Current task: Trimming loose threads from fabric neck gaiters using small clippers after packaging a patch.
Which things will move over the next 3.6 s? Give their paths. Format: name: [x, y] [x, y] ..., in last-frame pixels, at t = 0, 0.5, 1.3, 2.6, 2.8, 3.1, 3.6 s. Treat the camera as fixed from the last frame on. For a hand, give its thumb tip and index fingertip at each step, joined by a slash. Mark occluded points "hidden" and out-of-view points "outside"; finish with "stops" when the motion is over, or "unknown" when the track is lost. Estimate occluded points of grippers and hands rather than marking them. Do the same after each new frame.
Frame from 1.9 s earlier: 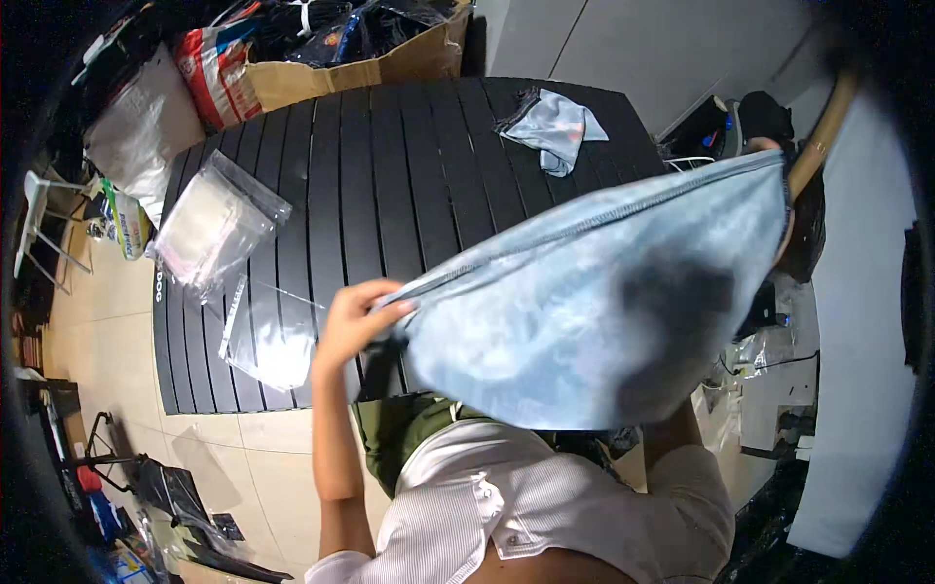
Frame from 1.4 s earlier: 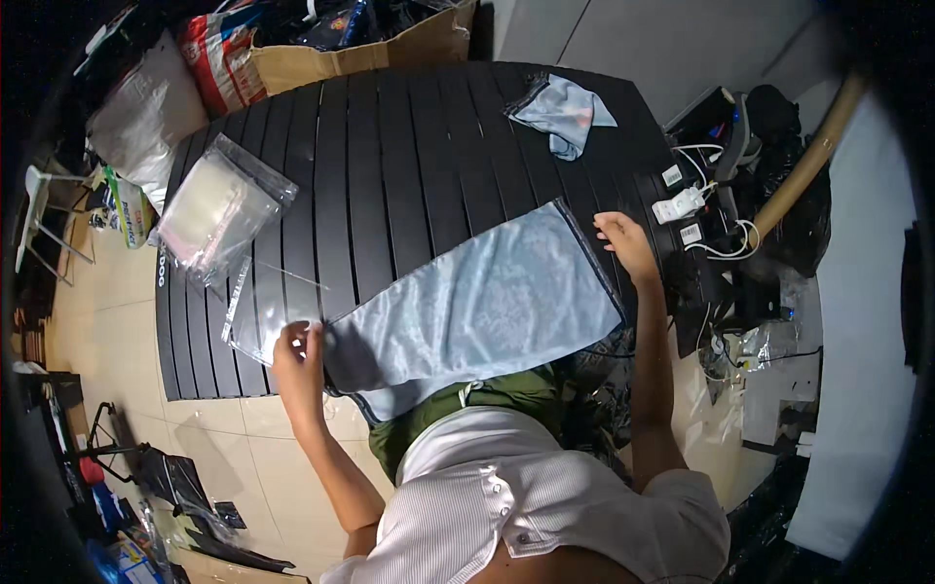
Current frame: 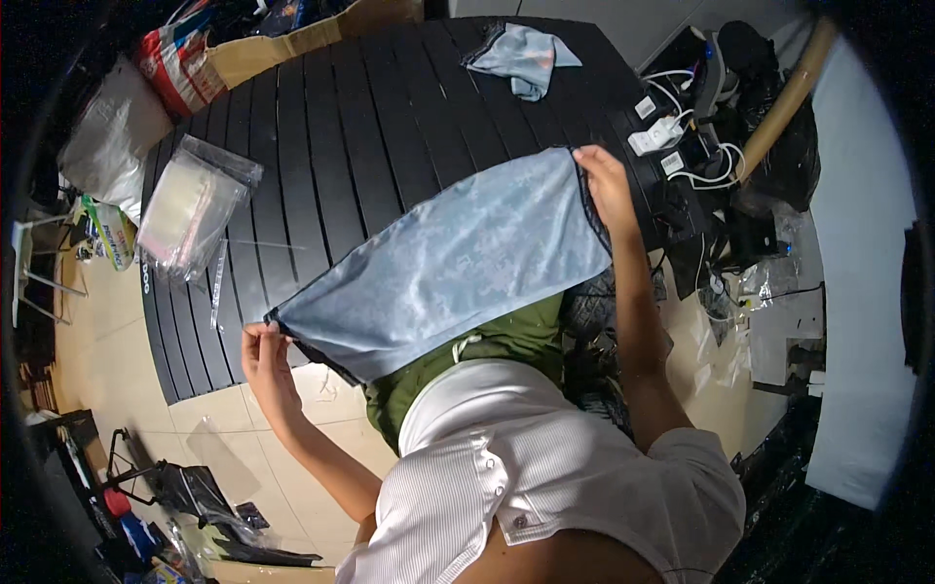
light blue patterned neck gaiter: [453, 266] [448, 267] [437, 264] [430, 259] [431, 258] [437, 250] [423, 221]
small red thread clippers: hidden hidden [597, 170] [617, 149] [593, 143] [589, 110] [621, 135]
left hand: [264, 327]/[265, 329] [266, 316]/[263, 314] [298, 286]/[281, 265] [314, 262]/[305, 246] [309, 277]/[292, 256] [307, 275]/[265, 247] [351, 283]/[304, 247]
right hand: [578, 153]/[574, 155] [591, 151]/[586, 151] [604, 142]/[608, 136] [607, 155]/[613, 165] [581, 149]/[587, 157] [577, 136]/[592, 138] [636, 133]/[620, 129]

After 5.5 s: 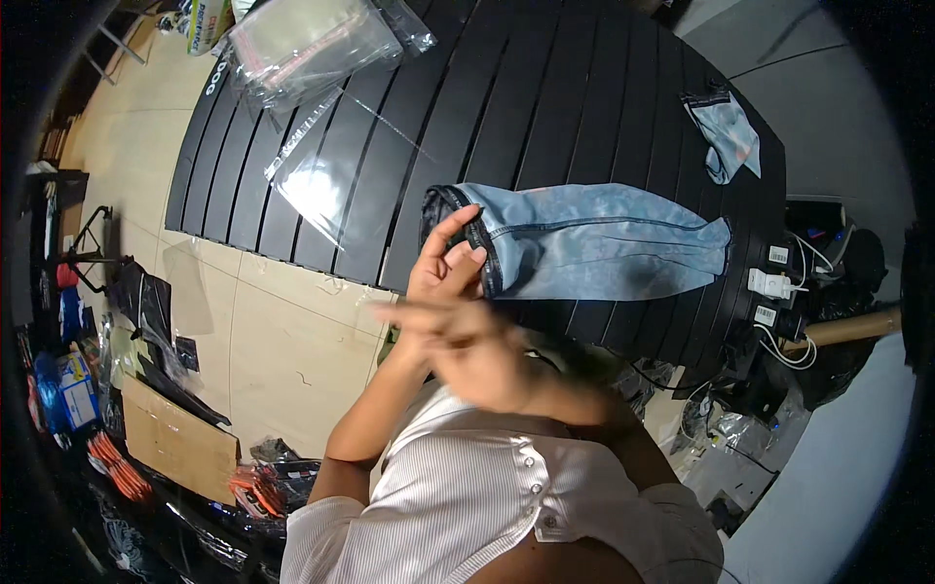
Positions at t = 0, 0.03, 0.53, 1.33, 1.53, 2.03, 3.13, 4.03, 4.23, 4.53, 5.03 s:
small red thread clippers: hidden hidden [567, 286] [565, 283] [559, 295] [548, 298] [562, 300] [538, 294] [531, 286] [526, 277] [547, 271]
left hand: [479, 251]/[471, 212] [483, 252]/[473, 211] [490, 259]/[480, 218] [491, 263]/[485, 224] [488, 261]/[491, 231] [490, 264]/[491, 230] [484, 265]/[483, 236] [485, 269]/[478, 236] [489, 269]/[478, 236] [492, 273]/[479, 240] [486, 266]/[478, 243]
right hand: [443, 328]/[436, 320] [418, 344]/[405, 334] [553, 297]/[565, 282] [544, 284]/[561, 289] [534, 296]/[560, 297] [524, 300]/[552, 303] [535, 306]/[565, 318] [523, 303]/[539, 300] [516, 300]/[539, 302] [514, 293]/[539, 300] [537, 289]/[552, 300]

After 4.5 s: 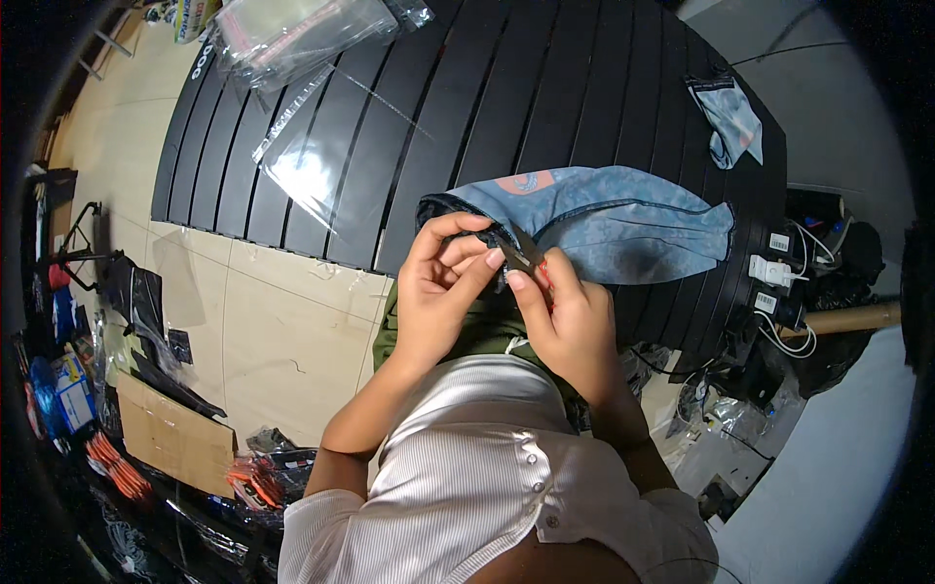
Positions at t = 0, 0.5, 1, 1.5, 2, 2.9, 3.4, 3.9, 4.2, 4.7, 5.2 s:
light blue patterned neck gaiter: [587, 222] [586, 220] [590, 220] [593, 220] [592, 222] [592, 232] [606, 220] [602, 222] [639, 161] [613, 229] [819, 225]
small red thread clippers: [529, 260] [552, 254] [537, 262] [540, 259] [502, 356] [531, 296] hidden hidden hidden [720, 291] [820, 338]
left hand: [493, 256]/[480, 221] [487, 249]/[478, 224] [499, 251]/[479, 188] [503, 249]/[446, 176] [492, 247]/[471, 193] [502, 266]/[490, 208] [476, 240]/[457, 190] [443, 167]/[434, 122] [314, 211]/[321, 135] [641, 264]/[685, 200] unknown
right hand: [516, 277]/[542, 284] [541, 273]/[556, 285] [523, 280]/[551, 285] [521, 269]/[549, 279] [473, 354]/[514, 335] [511, 304]/[542, 307] [559, 295]/[558, 263] [752, 208]/[750, 215] [757, 247]/[760, 250] [698, 305]/[697, 274] [820, 336]/[817, 307]

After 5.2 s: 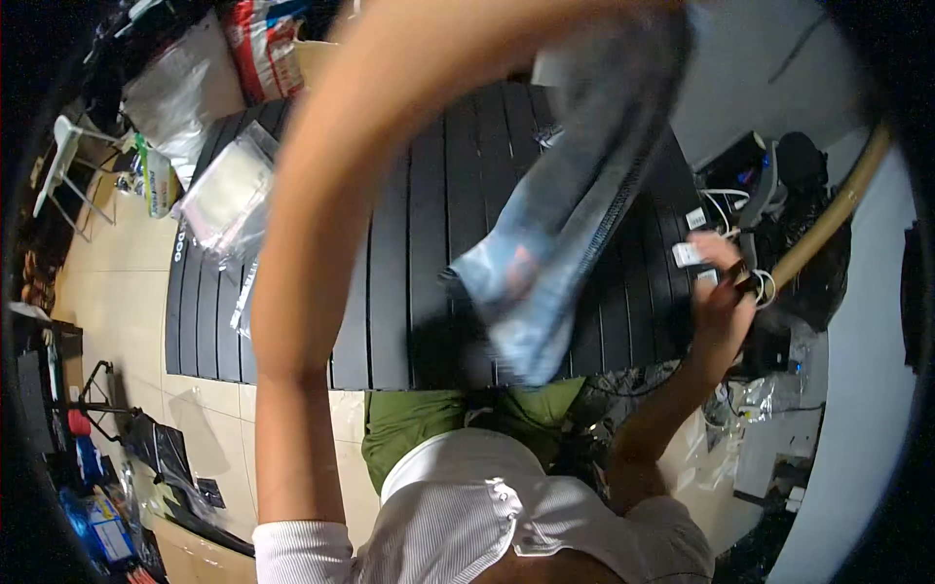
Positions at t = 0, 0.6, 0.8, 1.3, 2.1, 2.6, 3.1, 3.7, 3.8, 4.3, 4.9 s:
light blue patterned neck gaiter: [577, 197] [465, 263] [459, 262] [475, 279] [485, 299] [478, 292] [478, 301] [473, 296] stops
small red thread clippers: [735, 277] [617, 266] [620, 265] [700, 260] [472, 348] [427, 390] [386, 427] [450, 336] [450, 343] [441, 344] [436, 348]
left hand: [651, 19]/[628, 14] [339, 326]/[352, 335] [333, 324]/[346, 332] [339, 335]/[349, 340] [416, 366]/[414, 382] [421, 362]/[411, 380] [376, 310]/[390, 313] [393, 329]/[398, 342] [394, 331]/[399, 344] [403, 338]/[414, 344] [404, 339]/[415, 343]
right hand: [731, 276]/[717, 254] [599, 264]/[613, 269] [610, 264]/[620, 261] [700, 253]/[693, 243] [452, 354]/[451, 340] [465, 325]/[466, 324] [393, 435]/[386, 415] [438, 350]/[445, 332] [437, 354]/[443, 333] [428, 350]/[440, 321] [432, 361]/[441, 340]

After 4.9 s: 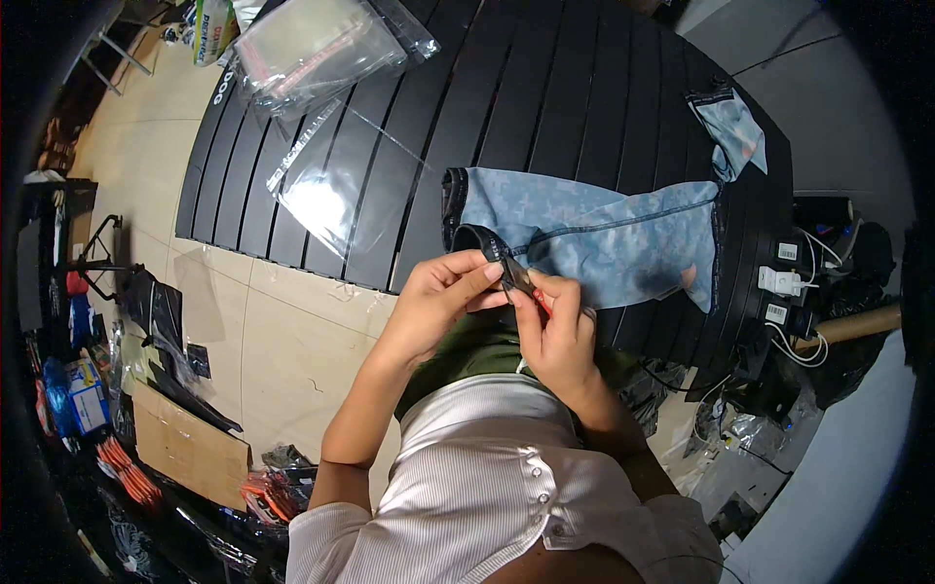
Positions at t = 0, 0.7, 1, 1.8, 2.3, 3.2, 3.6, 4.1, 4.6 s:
small red thread clippers: [526, 286] [537, 295] [524, 296] [542, 298] [537, 302] [551, 311] [586, 296] [505, 173] [745, 195]
left hand: [492, 266]/[503, 274] [489, 269]/[501, 283] [484, 271]/[496, 282] [484, 274]/[498, 278] [491, 279]/[499, 286] [490, 278]/[499, 281] [494, 291]/[487, 292] [506, 327]/[473, 333] [470, 282]/[469, 293]
right hand: [516, 299]/[535, 278] [517, 300]/[541, 272] [507, 307]/[533, 282] [521, 301]/[544, 275] [518, 307]/[542, 280] [527, 315]/[551, 285] [558, 298]/[580, 266] [511, 119]/[491, 141] [716, 179]/[725, 184]

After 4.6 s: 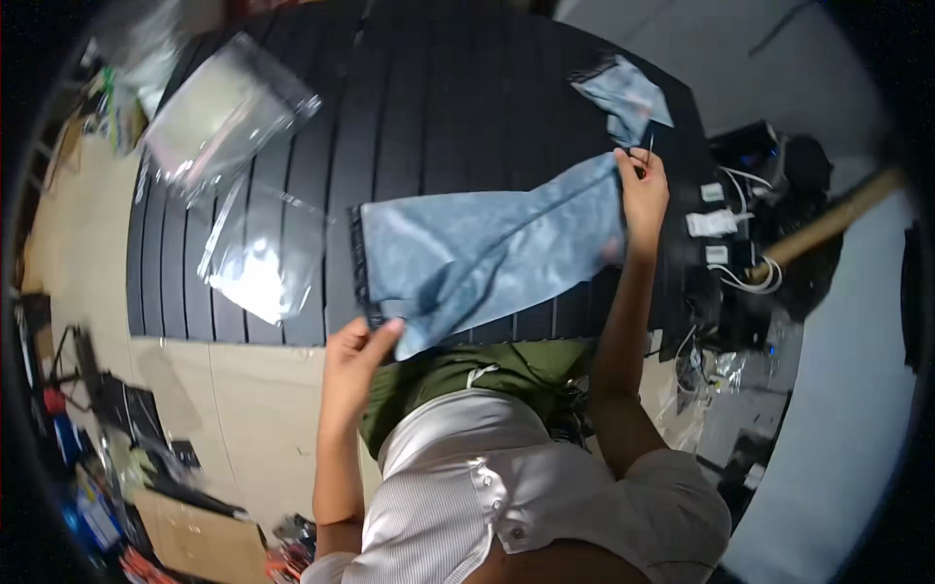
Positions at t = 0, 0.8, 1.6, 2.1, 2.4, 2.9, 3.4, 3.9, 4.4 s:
light blue patterned neck gaiter: [500, 255] [464, 126] [479, 242] [470, 245] [464, 246] [467, 258] [496, 256] [500, 251] [492, 243]
small red thread clippers: [647, 155] hidden [674, 202] hidden hidden hidden hidden hidden hidden
left hand: [392, 321]/[395, 331] [257, 226]/[252, 244] [317, 187]/[325, 197] [301, 191]/[326, 195] [314, 189]/[332, 201] [330, 224]/[346, 221] [346, 256]/[364, 256] [300, 246]/[316, 249] [327, 267]/[342, 272]
right hand: [613, 149]/[624, 151] [643, 183]/[657, 165] [662, 195]/[669, 197] [659, 194]/[671, 194] [633, 177]/[640, 183] [664, 196]/[660, 198] [628, 161]/[635, 166] [675, 157]/[671, 161] [660, 211]/[670, 216]

